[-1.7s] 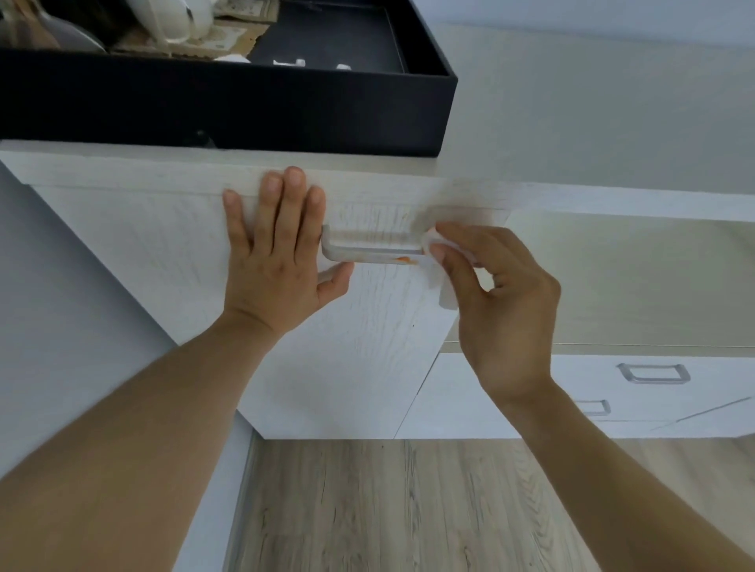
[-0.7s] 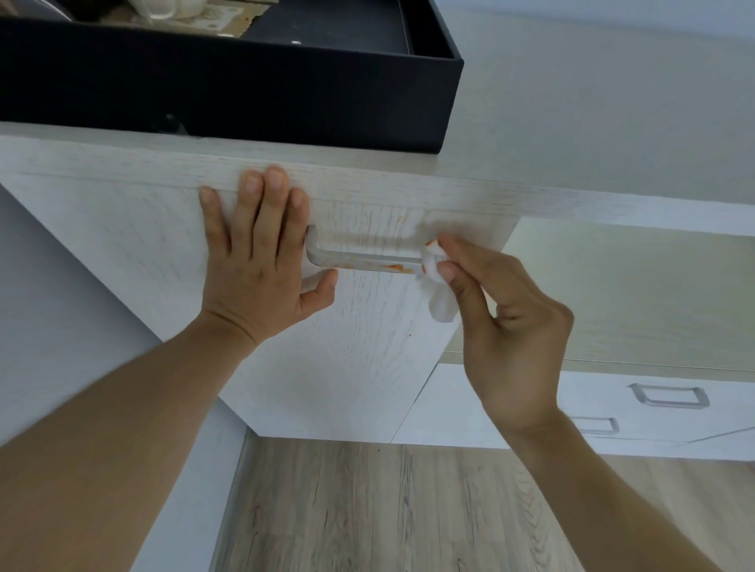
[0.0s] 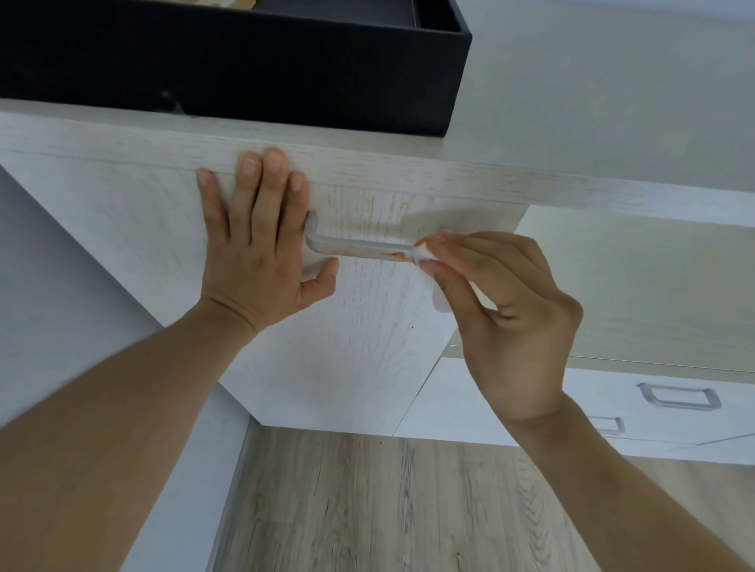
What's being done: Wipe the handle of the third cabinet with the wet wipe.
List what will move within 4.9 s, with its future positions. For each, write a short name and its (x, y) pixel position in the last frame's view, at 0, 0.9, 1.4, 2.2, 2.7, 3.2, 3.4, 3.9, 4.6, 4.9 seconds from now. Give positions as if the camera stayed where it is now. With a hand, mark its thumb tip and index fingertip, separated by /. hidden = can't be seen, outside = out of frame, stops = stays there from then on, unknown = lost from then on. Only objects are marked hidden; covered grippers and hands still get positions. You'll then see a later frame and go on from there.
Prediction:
white wet wipe with orange stains: (425, 251) (415, 254) (404, 250) (398, 252) (396, 257) (385, 257) (389, 257) (377, 260) (350, 248) (368, 252)
left hand: (336, 242)/(290, 174) (334, 245)/(288, 174) (336, 242)/(290, 175) (335, 241)/(284, 171) (337, 244)/(285, 176) (333, 245)/(284, 176) (335, 247)/(284, 178) (324, 249)/(287, 180) (324, 252)/(293, 186) (306, 252)/(291, 191)
right hand: (434, 251)/(435, 236) (418, 251)/(425, 237) (412, 253)/(415, 244) (409, 253)/(412, 244) (405, 251)/(407, 242) (400, 248)/(400, 244) (397, 247)/(398, 240) (390, 251)/(390, 242) (360, 245)/(364, 234) (377, 250)/(379, 237)

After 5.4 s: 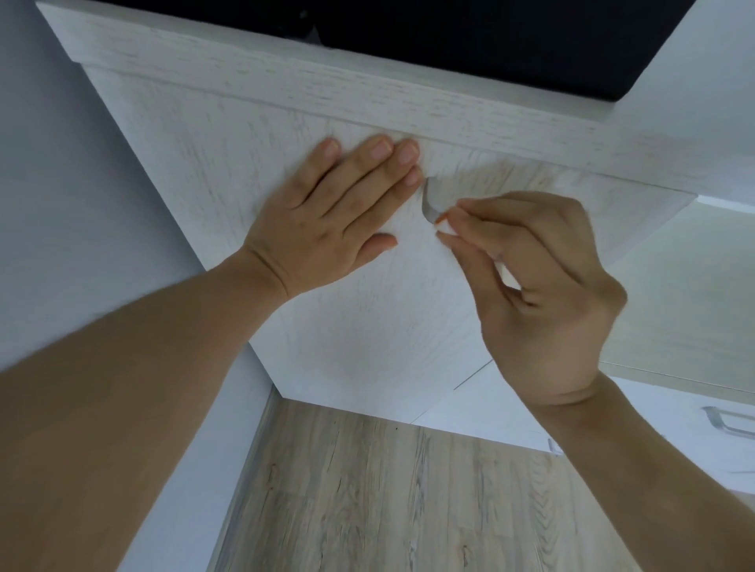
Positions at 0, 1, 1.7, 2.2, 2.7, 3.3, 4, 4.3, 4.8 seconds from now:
white wet wipe with orange stains: (446, 223) (457, 229) (442, 223) (422, 221) (432, 205) (439, 211) (439, 211) (457, 216) (500, 227)
left hand: (397, 226)/(412, 151) (373, 221)/(379, 143) (374, 223)/(381, 143) (372, 220)/(382, 143) (370, 222)/(380, 146) (370, 219)/(375, 147) stops
right hand: (464, 217)/(464, 212) (472, 220)/(473, 213) (456, 218)/(457, 210) (426, 191)/(411, 198) (456, 209)/(454, 200) (458, 215)/(461, 205) (453, 209)/(452, 203) (493, 218)/(490, 208) (539, 229)/(536, 219)

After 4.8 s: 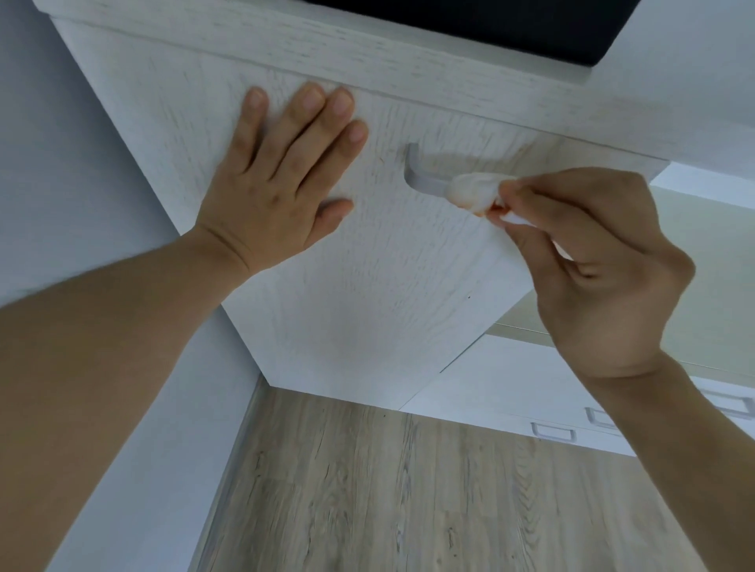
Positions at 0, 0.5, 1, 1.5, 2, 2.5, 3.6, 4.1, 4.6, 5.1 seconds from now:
white wet wipe with orange stains: (481, 193) (519, 199) (537, 211) outside hidden hidden hidden hidden hidden hidden
left hand: (351, 189)/(356, 111) (340, 184)/(342, 104) (313, 220)/(331, 125) outside unknown
right hand: (519, 194)/(516, 185) (554, 203)/(557, 184) (567, 232)/(561, 217) unknown

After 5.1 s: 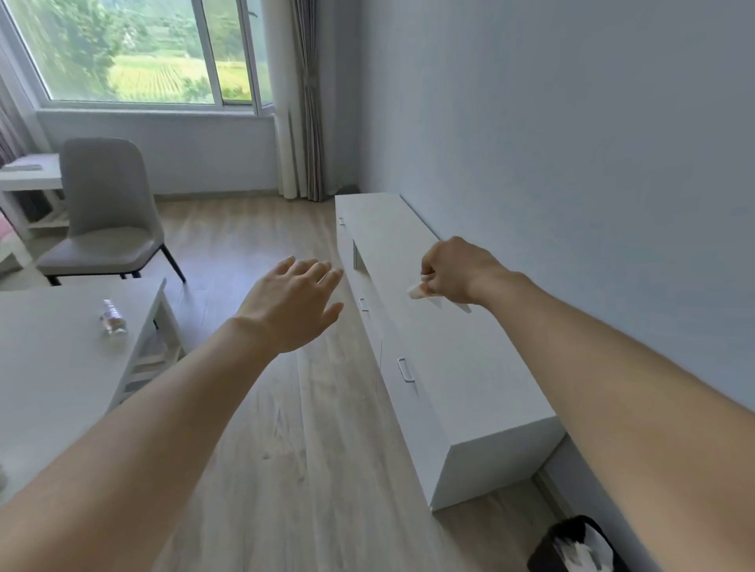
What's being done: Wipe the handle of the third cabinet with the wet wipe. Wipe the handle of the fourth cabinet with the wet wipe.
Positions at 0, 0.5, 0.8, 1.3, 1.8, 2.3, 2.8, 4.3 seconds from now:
white wet wipe with orange stains: (422, 291) (369, 267) (401, 278) (414, 324) (414, 356) (414, 356) (410, 372) (404, 378)
left hand: (347, 297)/(345, 257) (318, 250)/(329, 234) (361, 259)/(374, 249) (389, 305)/(404, 299) (396, 345)/(408, 338) (407, 354)/(405, 337) (406, 360)/(405, 344) (404, 360)/(404, 344)
right hand: (418, 286)/(427, 283) (368, 264)/(375, 267) (401, 276)/(408, 281) (419, 322)/(418, 328) (416, 356)/(417, 358) (411, 355)/(417, 356) (407, 375)/(411, 376) (405, 377)/(408, 373)

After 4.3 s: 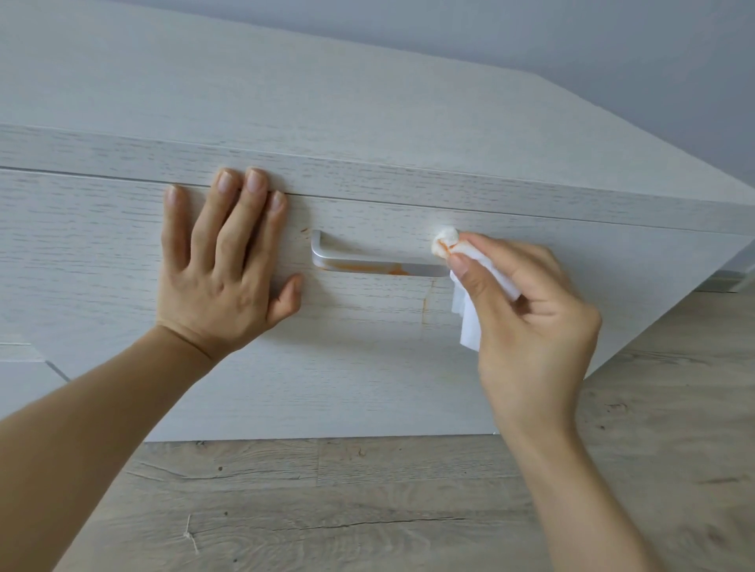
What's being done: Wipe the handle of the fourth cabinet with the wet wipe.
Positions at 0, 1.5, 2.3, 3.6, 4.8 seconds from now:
white wet wipe with orange stains: (462, 262) (455, 274) (437, 258) (432, 259) (422, 253)
right hand: (455, 255)/(466, 224) (464, 277)/(474, 243) (455, 262)/(457, 246) (445, 260)/(442, 254) (436, 255)/(436, 251)

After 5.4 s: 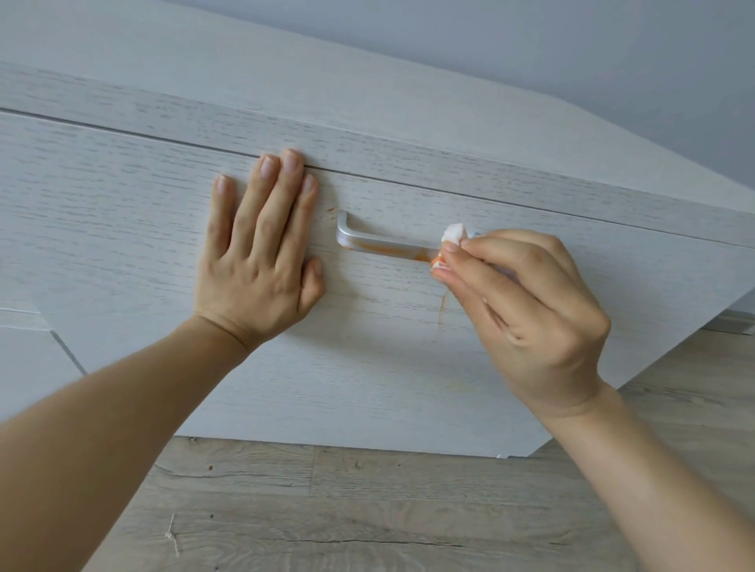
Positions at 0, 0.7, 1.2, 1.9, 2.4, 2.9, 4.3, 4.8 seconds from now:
white wet wipe with orange stains: (451, 244) (457, 240) (431, 238) (433, 241) (447, 240) (418, 238) (397, 232) (397, 233)
left hand: (311, 244)/(307, 161) (320, 244)/(304, 171) (322, 255)/(307, 179) (320, 255)/(307, 184) (320, 256)/(309, 184) (322, 258)/(311, 185) stops
right hand: (462, 247)/(464, 235) (466, 244)/(470, 230) (444, 245)/(448, 231) (439, 242)/(444, 227) (455, 244)/(462, 227) (424, 244)/(429, 229) (404, 236)/(405, 227) (406, 239)/(407, 227)

